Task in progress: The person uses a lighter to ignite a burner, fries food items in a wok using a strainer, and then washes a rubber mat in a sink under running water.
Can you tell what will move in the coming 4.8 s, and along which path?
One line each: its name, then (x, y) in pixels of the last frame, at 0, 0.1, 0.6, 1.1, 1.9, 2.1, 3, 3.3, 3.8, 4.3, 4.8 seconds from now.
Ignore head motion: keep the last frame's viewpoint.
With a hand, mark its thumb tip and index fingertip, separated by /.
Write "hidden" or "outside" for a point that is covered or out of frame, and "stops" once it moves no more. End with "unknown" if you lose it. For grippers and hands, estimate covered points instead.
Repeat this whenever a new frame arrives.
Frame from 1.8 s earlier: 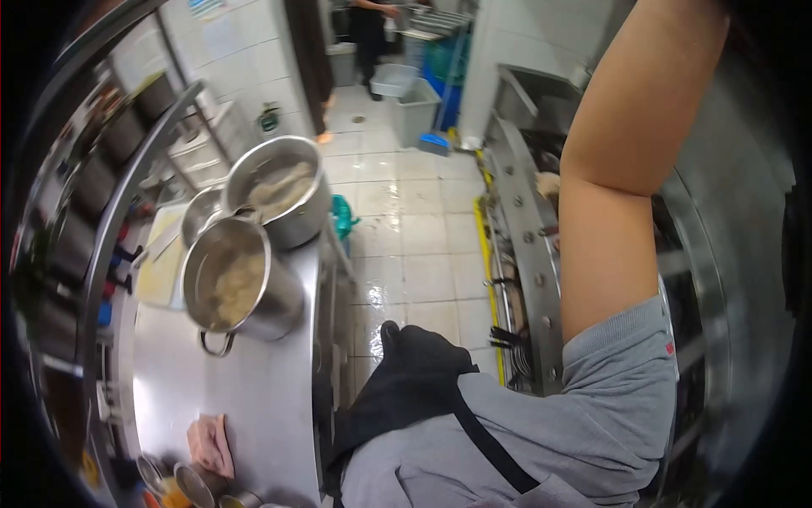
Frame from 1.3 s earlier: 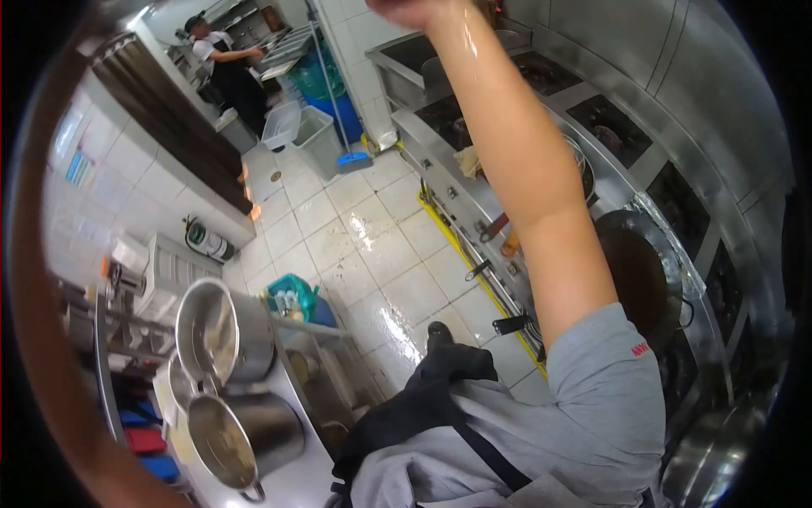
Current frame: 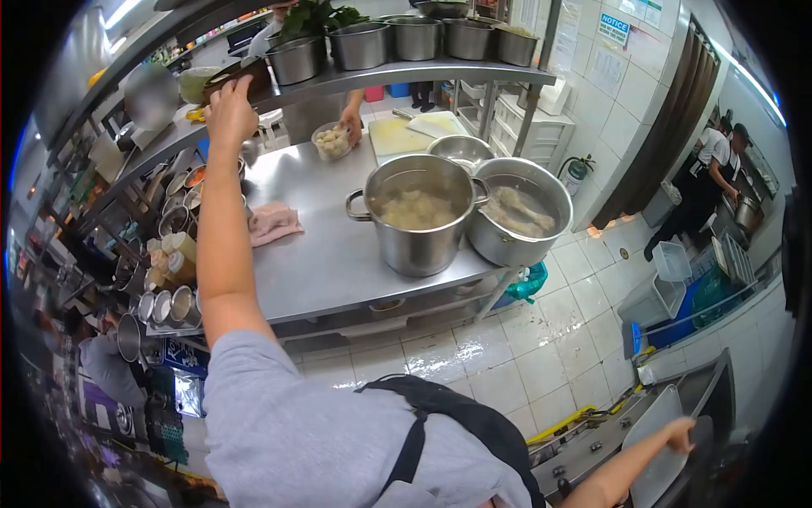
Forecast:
yellow long-neck lighter: (198, 114) (196, 116) (218, 239) (222, 423) outside outside outside outside outside outside (194, 442)
left hand: (252, 103)/(252, 79) (244, 118)/(244, 97) (175, 231)/(181, 229) (201, 427)/(212, 426) outside stops
right hand: (698, 422)/(689, 448) (709, 382)/(712, 404) (374, 302)/(378, 266) (232, 427)/(220, 420) outside outside outside outside outside outside (196, 444)/(198, 453)

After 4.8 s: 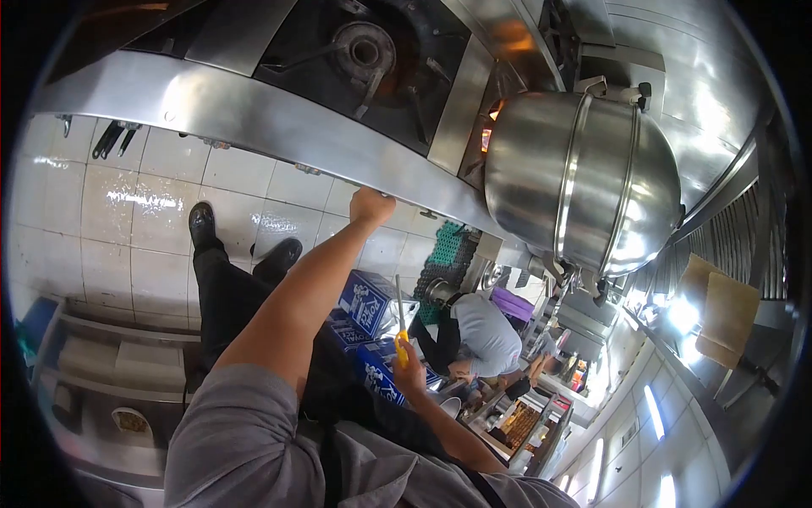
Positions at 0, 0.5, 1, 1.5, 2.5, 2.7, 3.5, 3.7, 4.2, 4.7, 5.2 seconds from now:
yellow long-neck lighter: (402, 340) (404, 347) (400, 348) (399, 326) (420, 334) (420, 335) (97, 418) hidden hidden outside hidden
left hand: (390, 194)/(382, 188) (390, 198)/(382, 191) (392, 197)/(381, 190) (356, 211)/(337, 205) (383, 192)/(383, 192) (383, 192)/(378, 189) (111, 410)/(111, 391) unknown
right hand: (395, 358)/(402, 340) (398, 366)/(404, 348) (394, 368)/(402, 351) (393, 345)/(399, 329) (416, 351)/(422, 335) (416, 353)/(422, 337) (159, 416)/(127, 389) (145, 386)/(124, 363) (154, 276)/(148, 261) (141, 282)/(144, 269) (147, 279)/(149, 264)

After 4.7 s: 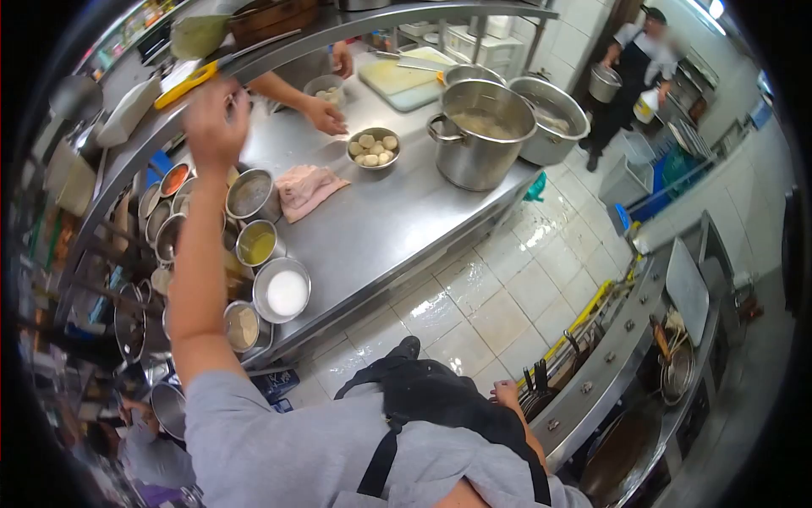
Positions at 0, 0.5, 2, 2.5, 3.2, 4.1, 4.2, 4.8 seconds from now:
wire strainer with wooden handle: (669, 356) (669, 356) (669, 356) (674, 353) (668, 446) (595, 467) (596, 464) (601, 460)
small steel bowl: (373, 149) (373, 149) (373, 149) (373, 149) (373, 149) (374, 155) (377, 156) (374, 185)
batch of pale food balls: (373, 150) (373, 150) (373, 150) (373, 150) (373, 150) (375, 152) (378, 152) (373, 185)
left hand: (243, 95)/(231, 83) (459, 308)/(460, 304) (529, 261)/(524, 263) (446, 225)/(442, 230) (357, 168)/(352, 178) (365, 163)/(358, 172) (367, 163)/(364, 168) (363, 190)/(363, 189)
right hand: (495, 382)/(495, 384) (504, 401)/(504, 402) (642, 346)/(637, 335) (676, 323)/(673, 326) (645, 443)/(642, 450) (588, 461)/(585, 463) (588, 460)/(584, 462) (594, 458)/(587, 460)

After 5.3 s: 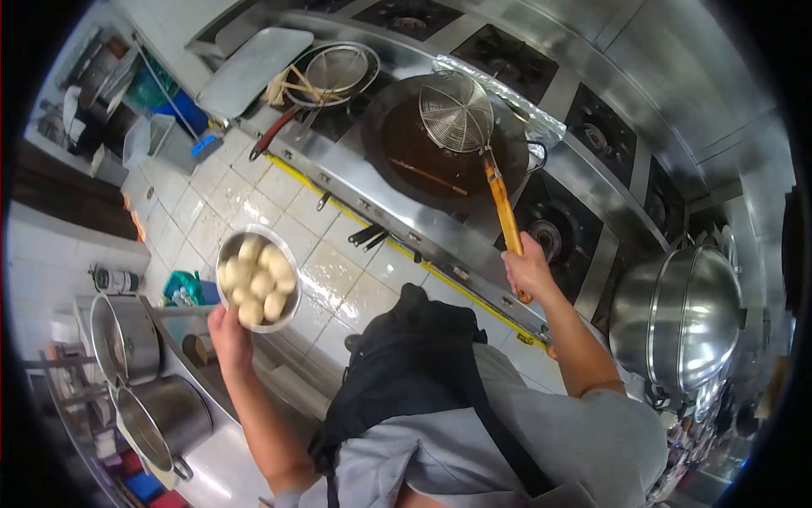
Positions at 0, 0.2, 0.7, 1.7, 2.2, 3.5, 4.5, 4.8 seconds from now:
wire strainer with wooden handle: (488, 159) (498, 149) (492, 170) (470, 183) (450, 182) (437, 180) stops
small steel bowl: (259, 278) (324, 156) (453, 103) (297, 154) (258, 322) (274, 355) (295, 389) (295, 390)
batch of pale food balls: (258, 279) (316, 162) (459, 110) (453, 135) (441, 139) (434, 129) stops
left hand: (236, 296)/(244, 290) (291, 173)/(301, 174) (442, 99)/(435, 99) (290, 189)/(295, 180) (260, 345)/(261, 343) (275, 376)/(276, 375) (308, 411)/(309, 410) (309, 414)/(309, 414)
right hand: (505, 255)/(509, 251) (525, 247)/(527, 244) (551, 253)/(544, 251) (503, 240)/(501, 242) (448, 235)/(446, 239) (404, 273)/(403, 277) (354, 198)/(363, 200) (358, 196)/(366, 200)

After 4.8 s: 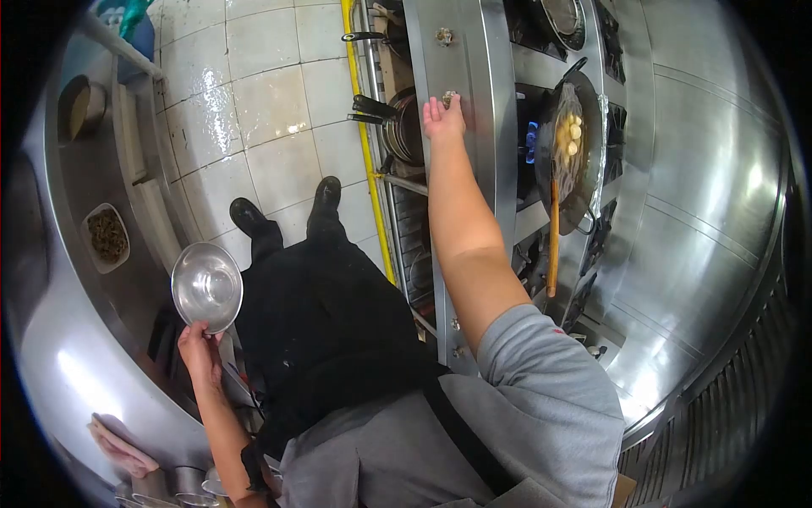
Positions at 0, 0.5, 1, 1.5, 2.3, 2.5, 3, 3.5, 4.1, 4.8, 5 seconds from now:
wire strainer with wooden handle: (556, 185) (556, 185) (556, 185) (556, 185) (556, 185) (556, 185) (556, 185) (562, 184) (562, 193) (571, 200) (572, 201)
small steel bowl: (207, 287) (209, 289) (208, 291) (209, 292) (210, 292) (210, 291) (213, 274) (229, 245) (218, 270) (210, 260) (203, 260)
batch of pale food balls: (570, 136) (570, 136) (570, 136) (570, 136) (570, 136) (570, 136) (570, 136) (574, 143) (581, 156) (582, 160) (582, 166)
left hand: (204, 322)/(204, 322) (205, 322)/(204, 322) (203, 325)/(205, 320) (204, 326)/(206, 323) (205, 326)/(205, 328) (206, 324)/(205, 326) (206, 310)/(204, 314) (199, 285)/(192, 290) (194, 313)/(193, 315) (187, 303)/(182, 309) (182, 304)/(179, 305)
right hand: (459, 94)/(447, 98) (459, 93)/(446, 101) (457, 91)/(448, 100) (456, 91)/(446, 99) (456, 92)/(447, 99) (460, 93)/(447, 102) (387, 214)/(370, 226) (590, 269)/(580, 261) (580, 266)/(577, 270) (602, 282)/(594, 277) (608, 283)/(600, 274)

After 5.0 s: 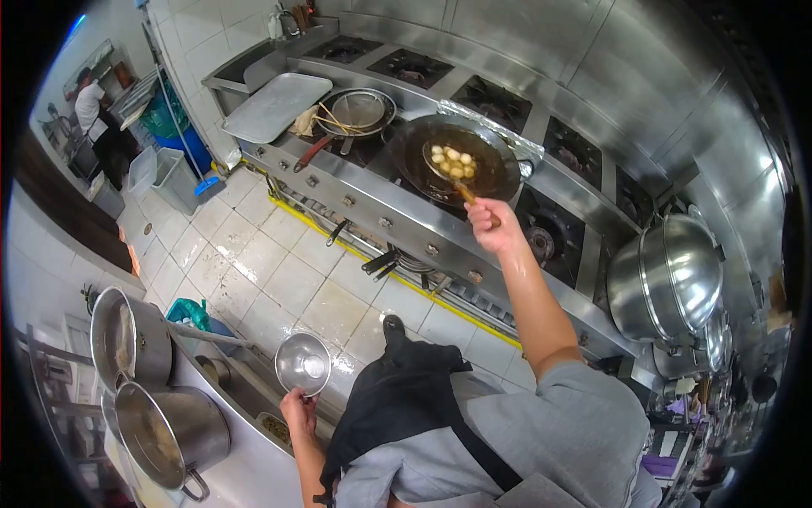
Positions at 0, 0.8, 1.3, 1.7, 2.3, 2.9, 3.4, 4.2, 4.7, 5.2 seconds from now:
small steel bowl: (303, 364) (304, 362) (306, 339) (303, 307) (305, 285) (306, 275) (309, 283) (307, 289) (318, 260) (315, 244)
left hand: (303, 390)/(301, 391) (303, 386)/(302, 388) (302, 361)/(301, 362) (298, 330)/(295, 333) (298, 305)/(295, 308) (297, 295)/(293, 298) (301, 303)/(296, 306) (300, 310)/(297, 313) (304, 279)/(301, 281) (298, 258)/(297, 259)
right hand: (477, 199)/(469, 203) (464, 220)/(458, 228) (487, 160)/(492, 160) (473, 142)/(472, 142) (472, 140)/(470, 144) (458, 144)/(450, 143) (459, 133)/(454, 134) (469, 124)/(470, 123) (495, 200)/(499, 207) (456, 207)/(451, 212)

